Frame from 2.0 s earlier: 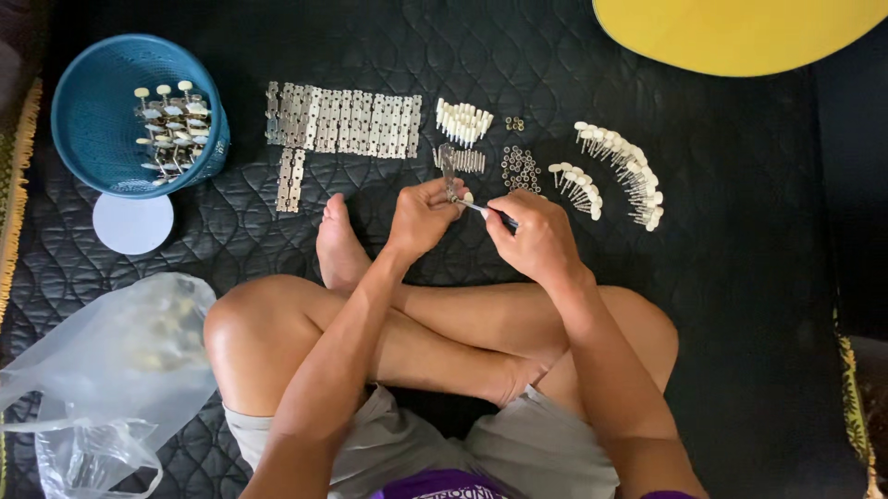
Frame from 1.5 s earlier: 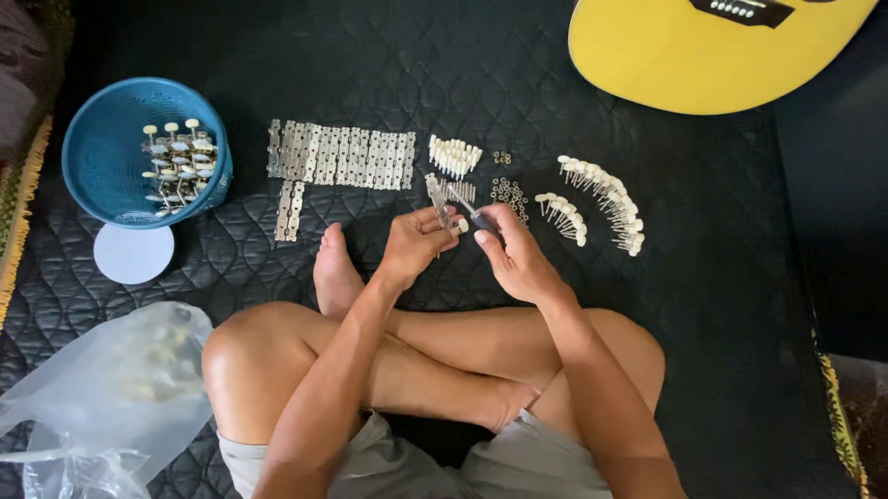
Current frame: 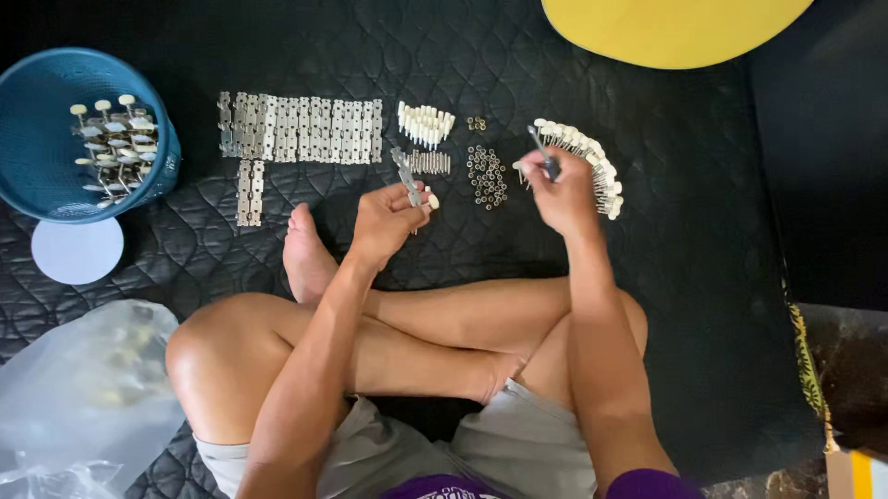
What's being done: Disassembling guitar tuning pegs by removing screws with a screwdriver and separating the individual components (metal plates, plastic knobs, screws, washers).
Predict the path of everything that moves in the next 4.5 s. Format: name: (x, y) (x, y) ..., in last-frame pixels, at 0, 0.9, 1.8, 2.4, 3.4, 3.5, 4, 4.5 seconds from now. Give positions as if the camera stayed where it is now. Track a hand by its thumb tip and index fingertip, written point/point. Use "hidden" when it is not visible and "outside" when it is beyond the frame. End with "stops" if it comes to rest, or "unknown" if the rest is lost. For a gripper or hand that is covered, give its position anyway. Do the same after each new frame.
black-handled screwdriver: (545, 157) (482, 165) (507, 150) (472, 183) (482, 165) (489, 168) stops
metal tuner base plate: (407, 177) (408, 177) (419, 178) (425, 180) (360, 155) stops
white tuning knob with shaft: (431, 201) (432, 200) (442, 204) (453, 211) (395, 161) stops
left hand: (430, 212)/(425, 190) (427, 208)/(421, 184) (436, 215)/(434, 187) (447, 223)/(448, 191) (395, 174)/(378, 151) stops
right hand: (522, 173)/(520, 170) (482, 175)/(487, 170) (489, 159)/(489, 158) (444, 210)/(442, 204) (468, 164)/(464, 160) (472, 165)/(467, 161) (465, 176)/(470, 158) (466, 173)/(471, 160)

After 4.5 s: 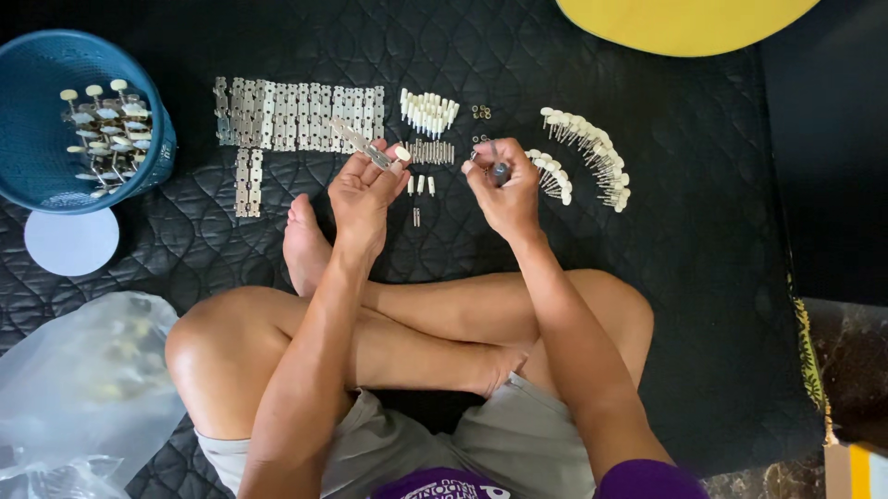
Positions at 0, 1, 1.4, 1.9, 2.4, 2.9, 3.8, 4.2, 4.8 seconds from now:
black-handled screwdriver: (498, 168) (448, 138) (464, 129) (468, 163) (460, 190) (468, 215) (652, 165) (655, 165) (492, 246)
metal tuner base plate: (365, 146) (357, 146) (361, 146) (407, 154) (421, 165) (432, 177) (427, 180) (426, 182) (389, 173)
white tuning knob with shaft: (401, 154) (398, 153) (402, 155) (435, 178) (443, 196) (446, 188) (620, 202) (620, 203) (613, 207)
left hand: (399, 166)/(383, 142) (395, 163)/(378, 141) (400, 166)/(384, 143) (435, 195)/(427, 157) (430, 185)/(435, 180) (438, 201)/(442, 204) (433, 192)/(439, 194) (433, 192)/(439, 194) (393, 176)/(401, 169)
right hand: (472, 166)/(477, 152) (443, 149)/(440, 144) (452, 140)/(446, 134) (437, 178)/(433, 160) (445, 198)/(445, 189) (467, 201)/(463, 205) (636, 188)/(633, 179) (641, 181)/(643, 180) (498, 251)/(494, 244)

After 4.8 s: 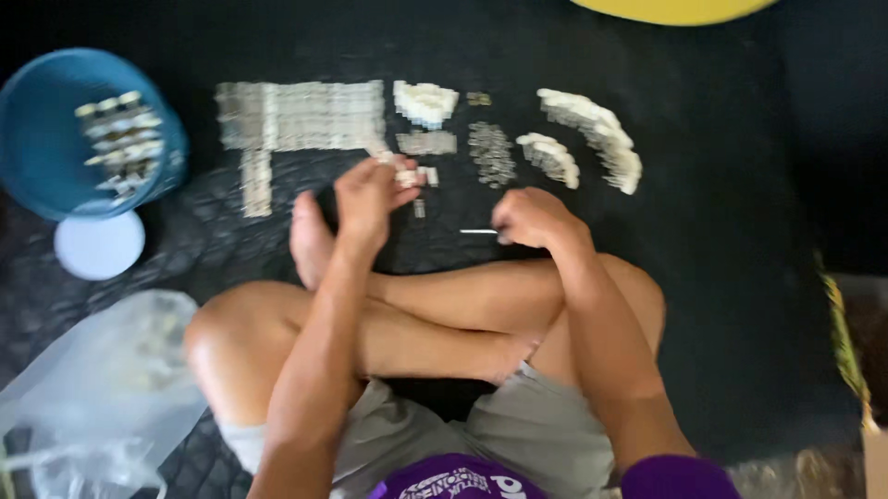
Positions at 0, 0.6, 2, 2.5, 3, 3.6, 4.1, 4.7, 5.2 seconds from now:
metal tuner base plate: (388, 162) (284, 134) (273, 170) (272, 180) stops
three-knob tuning peg assembly: hidden (156, 139) (156, 139) (156, 139) (156, 139) (156, 139) (156, 139) (133, 136) (81, 140)
left hand: (393, 166)/(402, 159) (289, 162)/(291, 150) (283, 190)/(259, 169) (324, 207)/(319, 207) (280, 247)/(278, 248) (293, 231)/(305, 243) (349, 201)/(352, 207) (353, 188)/(352, 195) (323, 186)/(333, 192)
right hand: (503, 236)/(499, 230) (489, 242)/(497, 219) (449, 282)/(461, 290) (408, 298)/(431, 290) (299, 369)/(318, 309) (344, 462)/(365, 432) (116, 154)/(118, 152) (114, 135)/(135, 135) (65, 131)/(75, 144)

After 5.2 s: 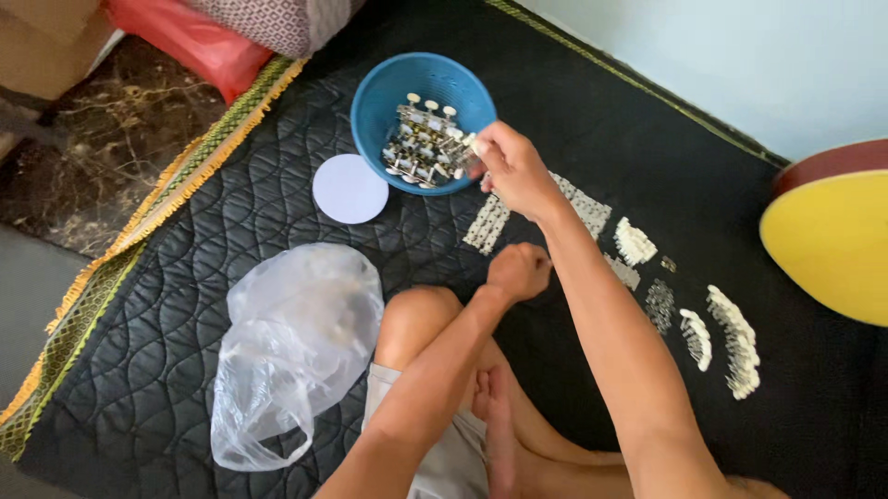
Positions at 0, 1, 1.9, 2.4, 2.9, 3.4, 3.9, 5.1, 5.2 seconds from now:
three-knob tuning peg assembly: (468, 150) (614, 354) (637, 366) (624, 360) (624, 354) (621, 358) (614, 358) stops
left hand: (546, 265)/(543, 271) (586, 333)/(587, 334) (629, 352)/(626, 354) (609, 341)/(607, 344) (608, 343)/(604, 343) (618, 346)/(614, 332) (618, 352)/(614, 330) stops
right hand: (479, 144)/(471, 154) (658, 372)/(653, 371) (662, 378)/(660, 369) (662, 367)/(653, 364) (669, 358)/(645, 357) (638, 398)/(631, 389) (633, 391)/(655, 364) (639, 387)/(652, 365) (639, 385)/(649, 365)

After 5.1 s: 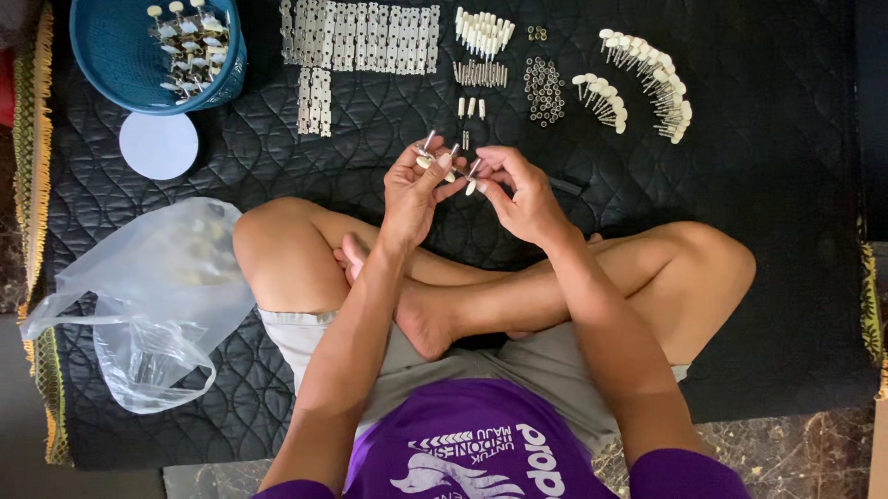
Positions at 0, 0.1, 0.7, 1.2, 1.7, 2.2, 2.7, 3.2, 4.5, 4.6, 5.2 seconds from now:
black-handled screwdriver: (558, 183) (558, 183) (558, 183) (558, 183) (558, 183) (545, 179) (534, 164) (514, 185) (517, 197) stops
left hand: (447, 158)/(440, 139) (448, 159)/(438, 136) (455, 165)/(439, 131) (453, 162)/(432, 119) (454, 162)/(435, 126) (436, 164)/(424, 141) (443, 164)/(442, 155) (445, 159)/(451, 160) (447, 165)/(452, 143) stops
right hand: (478, 181)/(477, 152) (479, 179)/(478, 154) (488, 174)/(488, 147) (480, 168)/(471, 153) (470, 179)/(460, 166) (544, 189)/(548, 171) (529, 174)/(537, 165) (491, 181)/(493, 168) (482, 188)/(485, 175) (481, 189)/(484, 176) (485, 187)/(482, 186)

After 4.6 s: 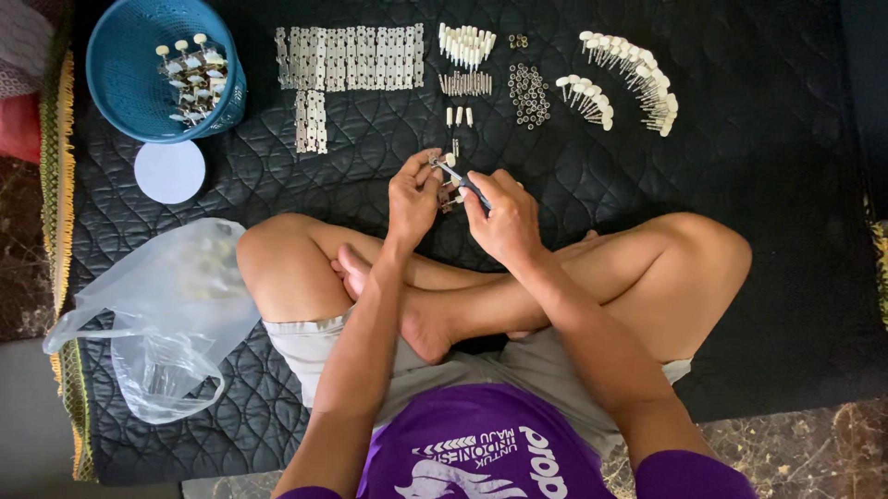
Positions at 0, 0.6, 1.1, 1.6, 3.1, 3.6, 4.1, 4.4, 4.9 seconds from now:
left hand: (437, 170)/(440, 148) (439, 173)/(442, 150) (437, 174)/(438, 153) (448, 181)/(447, 161) stops
right hand: (467, 190)/(469, 176) (471, 187)/(469, 187) (463, 201)/(477, 203) (471, 193)/(473, 185) (466, 190)/(473, 192) (467, 193)/(464, 182) stops

